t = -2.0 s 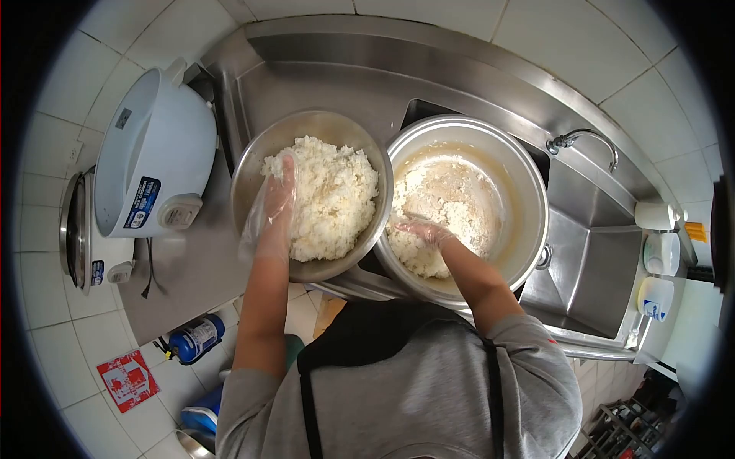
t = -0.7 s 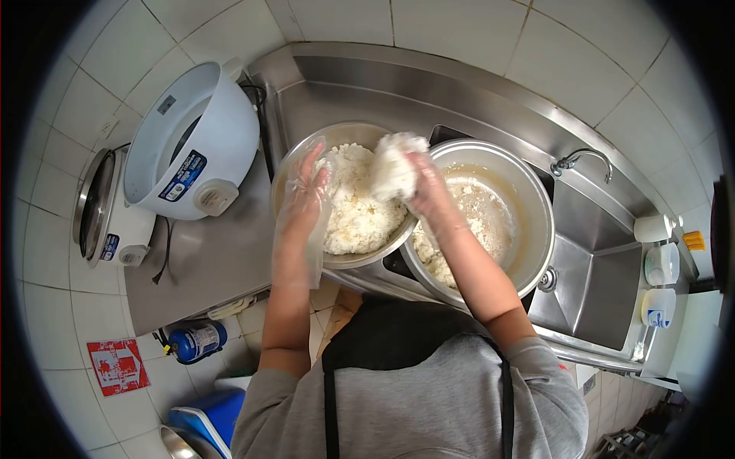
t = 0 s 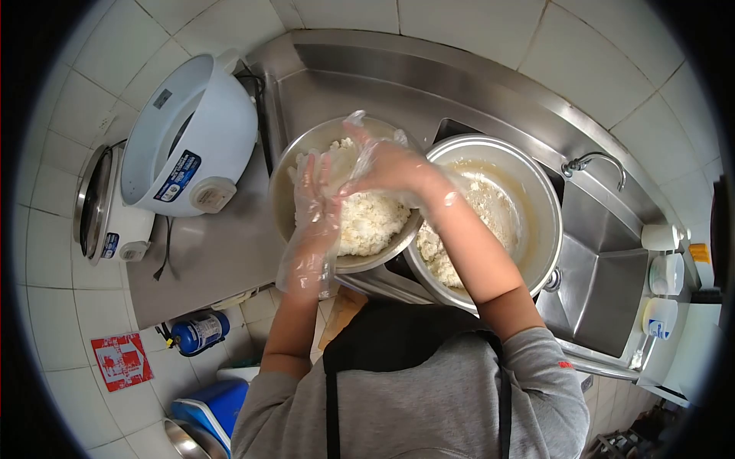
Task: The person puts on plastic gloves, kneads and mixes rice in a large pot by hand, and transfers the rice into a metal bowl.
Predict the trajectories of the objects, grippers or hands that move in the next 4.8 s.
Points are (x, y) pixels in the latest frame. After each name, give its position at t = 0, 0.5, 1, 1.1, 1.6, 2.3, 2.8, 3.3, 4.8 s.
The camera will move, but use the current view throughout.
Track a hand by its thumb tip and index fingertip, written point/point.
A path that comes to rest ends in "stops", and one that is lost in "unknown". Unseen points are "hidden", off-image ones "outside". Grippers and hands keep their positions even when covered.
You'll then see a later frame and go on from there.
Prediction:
clump of cooked rice: hidden hidden (443, 266) (439, 265) (448, 236) (468, 168) (330, 181) (325, 172) hidden
left hand: (358, 201)/(337, 159) (347, 186)/(332, 160) (335, 179)/(324, 160) (338, 171)/(322, 157) (295, 156)/(305, 155) (352, 190)/(323, 152) (349, 183)/(319, 155) (310, 164)/(304, 164) (363, 151)/(366, 148)
right hand: (349, 194)/(355, 127) (481, 218)/(489, 213) (428, 258)/(434, 247) (425, 252)/(429, 244) (463, 217)/(444, 217) (490, 141)/(463, 132) (337, 179)/(335, 154) (331, 172)/(343, 146) (493, 186)/(513, 181)

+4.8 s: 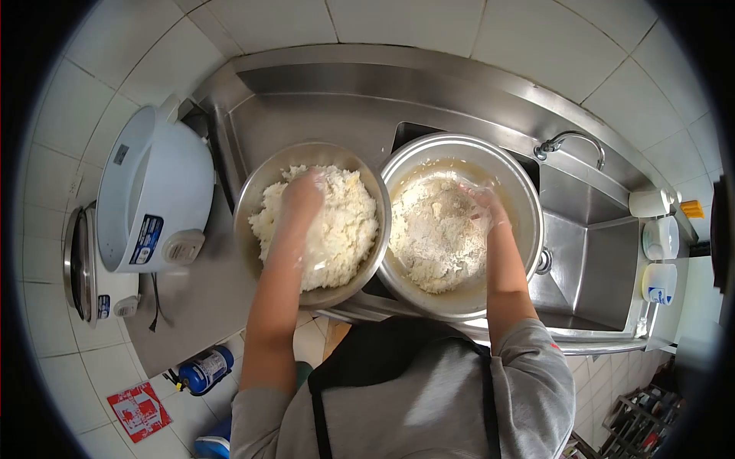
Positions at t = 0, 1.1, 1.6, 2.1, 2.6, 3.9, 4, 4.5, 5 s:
clump of cooked rice: hidden hidden hidden hidden (445, 279) (408, 261) (415, 252) (398, 185) (323, 240)
left hand: (316, 180)/(319, 175) (293, 222)/(284, 211) (287, 223)/(283, 213) (280, 227)/(281, 210) (281, 227)/(282, 213) (264, 228)/(253, 209) (261, 229)/(246, 212) (264, 246)/(248, 225) (339, 247)/(319, 207)
right hand: (461, 186)/(483, 175) (443, 227)/(453, 217) (419, 233)/(424, 231) (408, 268)/(411, 263) (438, 253)/(437, 248) (409, 242)/(398, 243) (424, 232)/(409, 233) (408, 154)/(382, 155) (326, 208)/(346, 182)

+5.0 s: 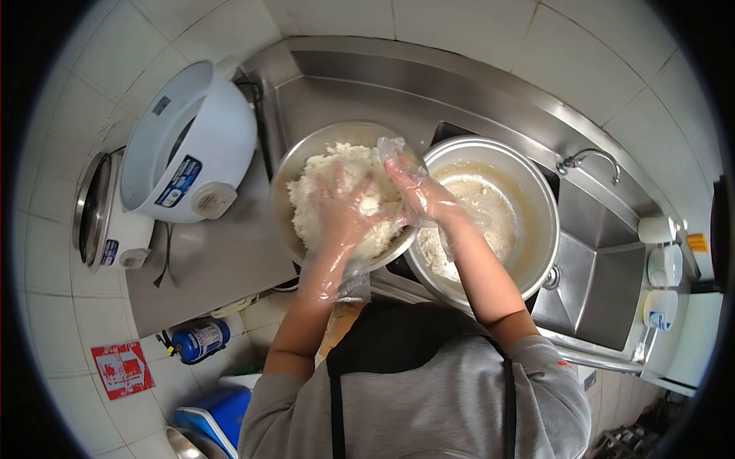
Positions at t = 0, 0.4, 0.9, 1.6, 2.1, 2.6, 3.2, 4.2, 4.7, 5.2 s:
left hand: (380, 214)/(369, 173) (350, 171)/(349, 144) (324, 157)/(315, 148) (310, 183)/(308, 168) (302, 168)/(278, 146) (284, 193)/(272, 181) (298, 166)/(311, 162) (237, 142)/(282, 140) (254, 140)/(297, 112) (257, 143)/(310, 125)
right hand: (389, 163)/(399, 152) (496, 183)/(506, 186) (447, 187)/(453, 184) (457, 272)/(450, 265) (373, 206)/(362, 178) (349, 140)/(364, 136) (309, 182)/(320, 151) (328, 206)/(329, 174) (289, 207)/(297, 212) (355, 148)/(359, 128)

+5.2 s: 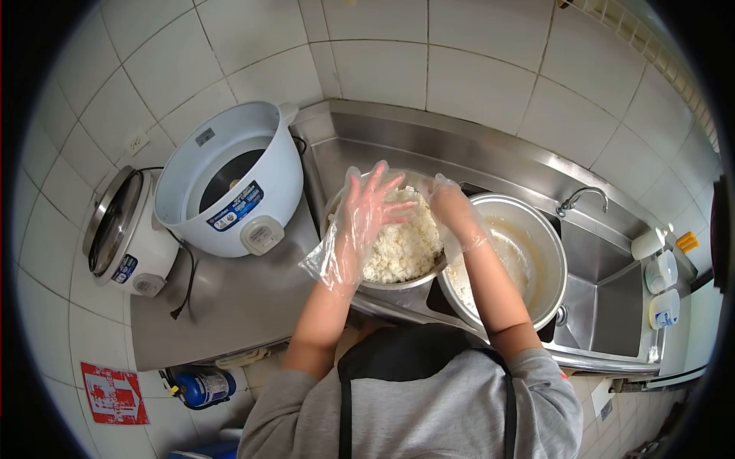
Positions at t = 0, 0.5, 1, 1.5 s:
left hand: (353, 172)/(387, 168) (442, 248)/(441, 248) (440, 246)/(442, 245) (333, 223)/(332, 222)
right hand: (421, 191)/(421, 176) (456, 150)/(430, 149) (466, 153)/(441, 138) (446, 194)/(452, 191)

